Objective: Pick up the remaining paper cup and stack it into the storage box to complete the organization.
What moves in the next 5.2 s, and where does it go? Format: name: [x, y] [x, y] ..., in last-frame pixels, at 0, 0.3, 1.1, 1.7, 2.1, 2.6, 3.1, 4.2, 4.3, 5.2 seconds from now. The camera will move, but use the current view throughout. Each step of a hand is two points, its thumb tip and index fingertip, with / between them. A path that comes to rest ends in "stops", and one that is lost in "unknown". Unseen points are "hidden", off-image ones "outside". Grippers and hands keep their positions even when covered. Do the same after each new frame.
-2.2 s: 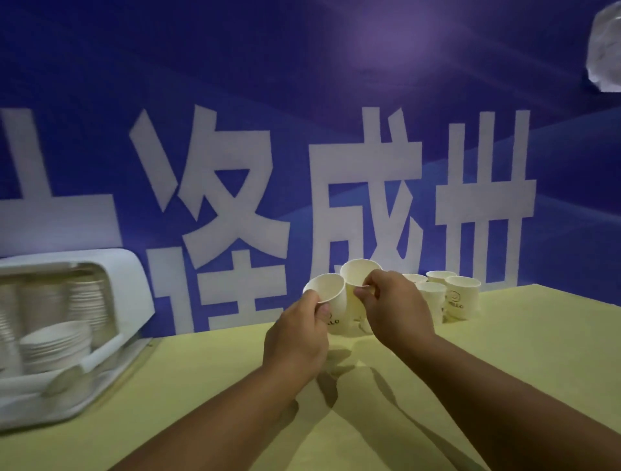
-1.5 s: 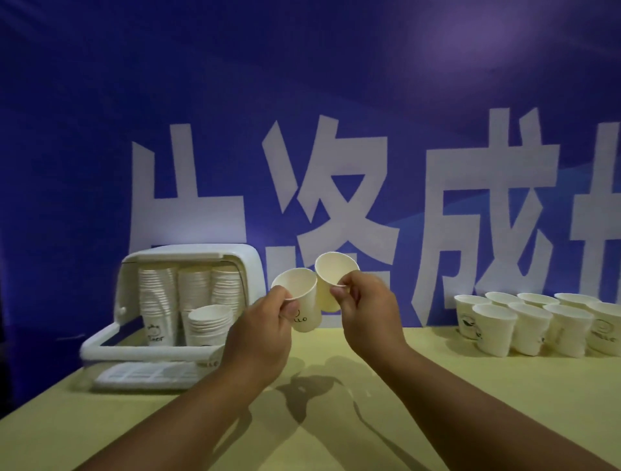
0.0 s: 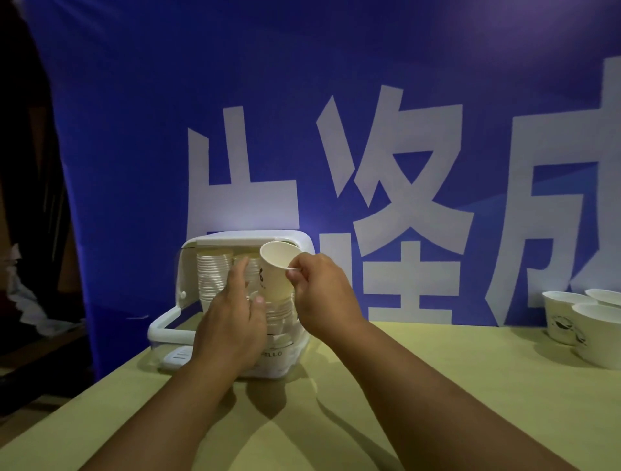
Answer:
white paper cup: [599, 335] [599, 335] [599, 335] [599, 335] [599, 335] [599, 335] [569, 325] [385, 300] [366, 294] [271, 287]
white paper cup: outside outside outside outside outside outside outside [419, 270] [398, 266] [311, 240]
left hand: [258, 291]/[249, 252] [261, 290]/[260, 253] [269, 298]/[268, 292] [403, 334]/[386, 349] [508, 336]/[496, 347] outside/[607, 306] [593, 359]/[584, 333] [379, 299]/[374, 299] [357, 294]/[352, 297] [262, 288]/[261, 283]
right hand: [290, 269]/[289, 264] [284, 280]/[281, 264] [297, 309]/[297, 293] [429, 333]/[428, 331] [555, 335]/[557, 337] outside outside [432, 268]/[434, 266] [409, 264]/[411, 263] [325, 239]/[324, 239]

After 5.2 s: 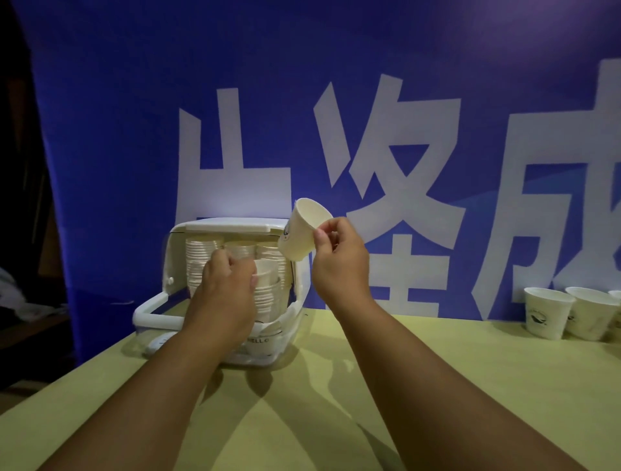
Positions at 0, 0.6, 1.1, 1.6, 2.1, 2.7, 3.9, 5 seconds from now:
white paper cup: [304, 228] [266, 253] [261, 279] hidden hidden hidden hidden hidden
white paper cup: outside outside outside outside outside outside outside [312, 249]
white paper cup: outside outside outside outside outside outside outside [349, 241]
left hand: [253, 275]/[252, 271] [230, 262]/[222, 228] [250, 275]/[250, 267] [293, 284]/[286, 285] [466, 341]/[461, 343] outside outside [302, 259]/[297, 264]
right hand: [319, 227]/[318, 227] [279, 256]/[280, 244] [270, 298]/[269, 263] [315, 288]/[318, 283] [519, 332]/[519, 334] outside outside [356, 228]/[361, 229]

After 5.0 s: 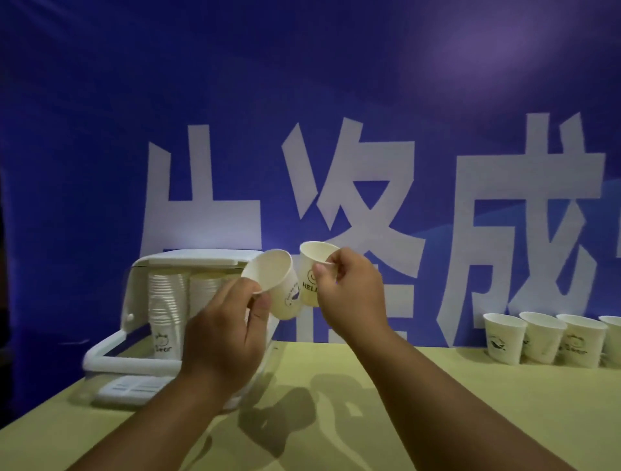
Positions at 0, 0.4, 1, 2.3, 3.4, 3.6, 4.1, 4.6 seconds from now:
white paper cup: [276, 284] [216, 278] [229, 315] hidden hidden hidden hidden hidden
white paper cup: [316, 273] [277, 263] [246, 271] hidden hidden hidden hidden hidden
white paper cup: [505, 337] [505, 337] [505, 337] [505, 337] [505, 337] [506, 336] [495, 335] [452, 336]
white paper cup: [541, 337] [541, 337] [541, 337] [541, 337] [541, 337] [539, 332] [531, 334] [472, 327]
left hand: [264, 295]/[260, 300] [202, 282]/[201, 291] [246, 337]/[222, 287] [267, 312]/[266, 327] [509, 361]/[498, 311] [514, 352]/[506, 313] [497, 339]/[495, 337] [454, 322]/[451, 325]
right hand: [318, 262]/[324, 263] [285, 257]/[287, 256] [263, 272]/[260, 270] [290, 298]/[293, 296] [536, 366]/[541, 317] [535, 364]/[543, 317] [539, 345]/[531, 332] [479, 322]/[475, 321]

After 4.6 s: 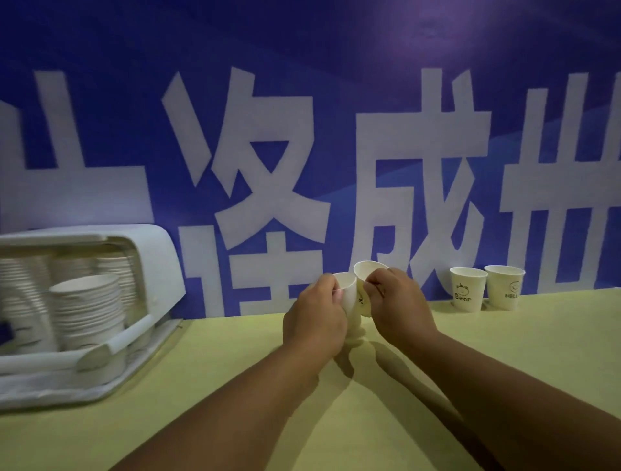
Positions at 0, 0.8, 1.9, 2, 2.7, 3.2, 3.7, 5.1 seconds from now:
white paper cup: [345, 296] [129, 276] [90, 289] hidden hidden hidden hidden hidden
white paper cup: [368, 286] [179, 253] [87, 234] [78, 243] [82, 284] hidden hidden hidden
white paper cup: [468, 288] [468, 288] [468, 288] [468, 288] [468, 288] [468, 288] [468, 288] [455, 288]
left hand: [340, 282]/[338, 286] [97, 272]/[97, 286] [63, 291]/[59, 263] [63, 291]/[33, 238] [55, 289]/[71, 271] [96, 293]/[83, 297] [270, 321]/[264, 323] [455, 309]/[450, 275]
right hand: [366, 281]/[365, 280] [181, 245]/[182, 243] [104, 232]/[100, 229] [93, 238]/[93, 236] [93, 291]/[93, 269] [149, 280]/[149, 274] [328, 308]/[330, 305] [499, 313]/[516, 268]

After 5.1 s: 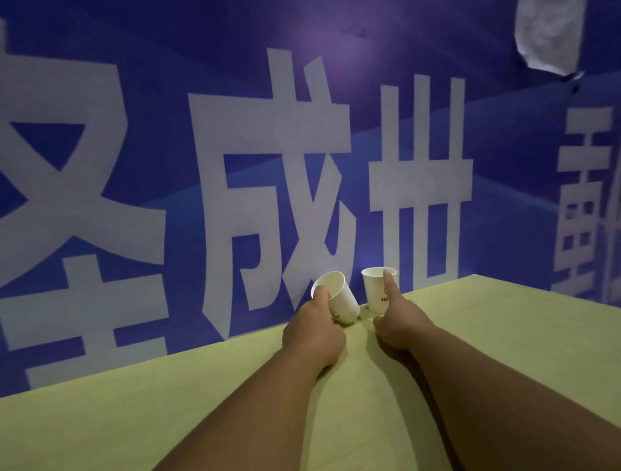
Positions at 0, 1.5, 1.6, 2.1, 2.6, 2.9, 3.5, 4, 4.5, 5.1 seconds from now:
white paper cup: [337, 297] outside outside hidden hidden hidden hidden hidden hidden hidden
white paper cup: [378, 288] outside outside hidden hidden hidden hidden hidden hidden hidden
left hand: [330, 324]/[324, 285] outside outside unknown
right hand: [375, 320]/[387, 269] [49, 301]/[42, 306] outside outside outside outside outside outside outside outside

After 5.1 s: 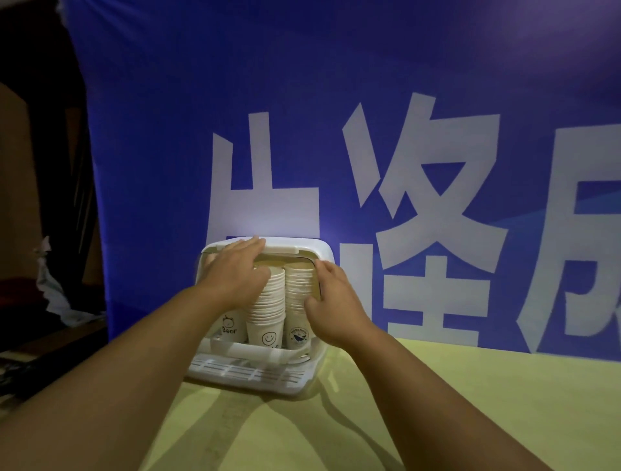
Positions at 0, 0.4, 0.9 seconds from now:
clear storage box lid: [262, 253] [263, 262] [244, 310]
left hand: [263, 266]/[263, 235] [260, 285]/[259, 249] [260, 313]/[240, 282]
right hand: [306, 296]/[307, 258] [308, 272]/[309, 259] [277, 312]/[295, 258]

